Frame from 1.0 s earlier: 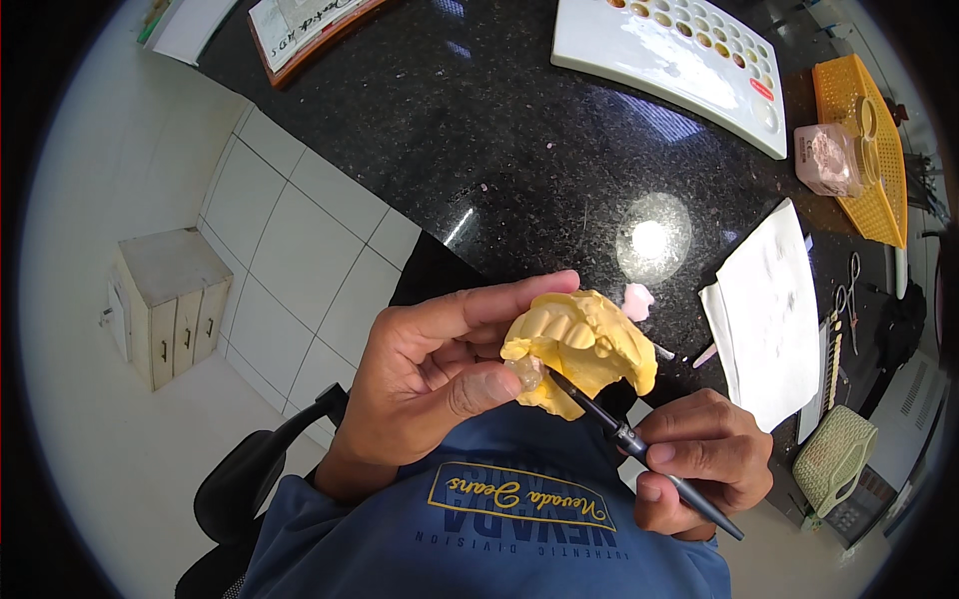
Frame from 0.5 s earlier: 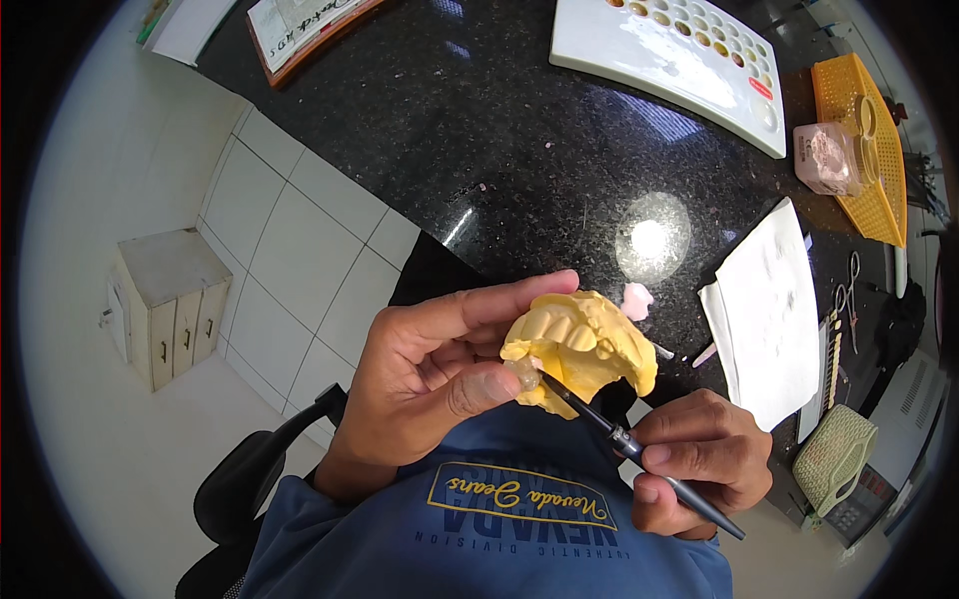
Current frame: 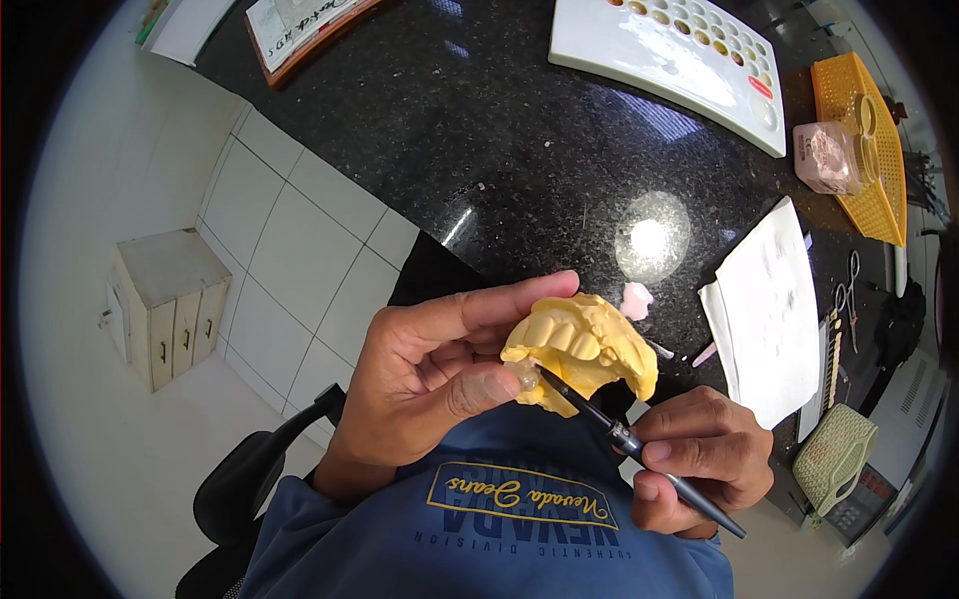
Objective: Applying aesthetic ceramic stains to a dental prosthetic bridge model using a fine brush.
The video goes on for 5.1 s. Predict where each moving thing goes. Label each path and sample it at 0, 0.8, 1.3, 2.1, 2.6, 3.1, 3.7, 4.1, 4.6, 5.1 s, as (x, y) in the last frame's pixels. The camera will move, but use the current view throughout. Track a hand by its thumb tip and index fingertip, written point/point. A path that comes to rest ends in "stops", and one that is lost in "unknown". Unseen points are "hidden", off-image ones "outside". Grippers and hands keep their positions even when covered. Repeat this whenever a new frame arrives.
yellow dental model with prosthetic bridge: (578, 350) (577, 351) (579, 352) (582, 353) (585, 356) (585, 355) (551, 342) (539, 337) (539, 338) (571, 340)
black fine-tipped brush: (641, 451) (642, 450) (642, 449) (645, 449) (648, 451) (644, 451) (723, 436) (707, 418) (710, 419) (695, 477)
left hand: (530, 376)/(542, 269) (533, 379)/(544, 271) (535, 376)/(546, 268) (531, 378)/(556, 280) (533, 378)/(559, 284) (534, 381)/(563, 281) (517, 361)/(527, 265) (514, 363)/(507, 246) (505, 362)/(496, 247) (523, 362)/(541, 268)
right hand: (616, 478)/(647, 450) (621, 477)/(650, 449) (617, 475)/(646, 447) (622, 469)/(651, 445) (623, 471)/(652, 445) (628, 475)/(657, 449) (697, 411)/(728, 390) (674, 395)/(706, 378) (674, 400)/(702, 382) (667, 517)/(705, 480)

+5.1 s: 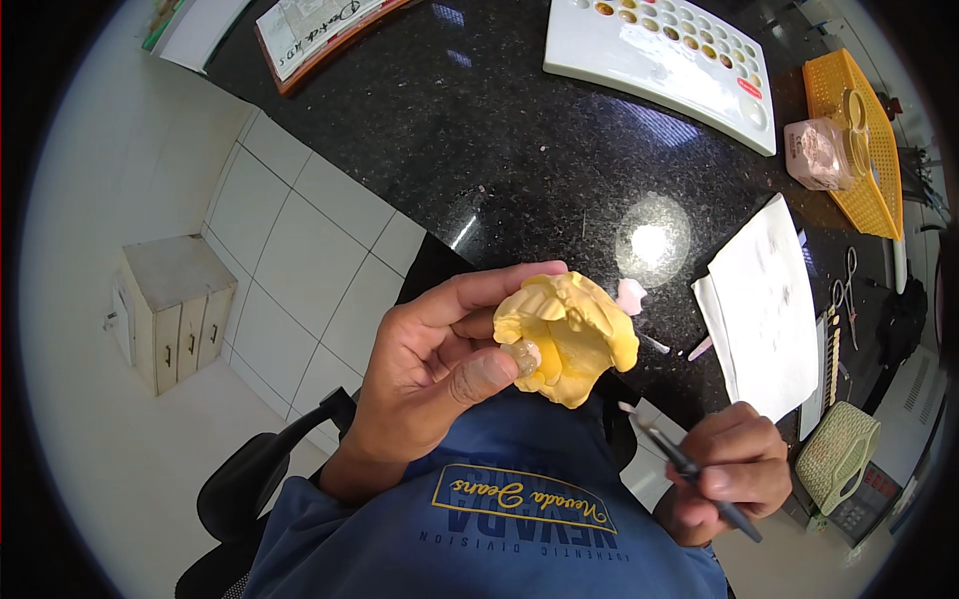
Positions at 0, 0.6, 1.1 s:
black fine-tipped brush: (691, 470) (624, 442) (627, 442)
right hand: (663, 511)/(700, 472) (598, 460)/(624, 438) (600, 461)/(626, 438)

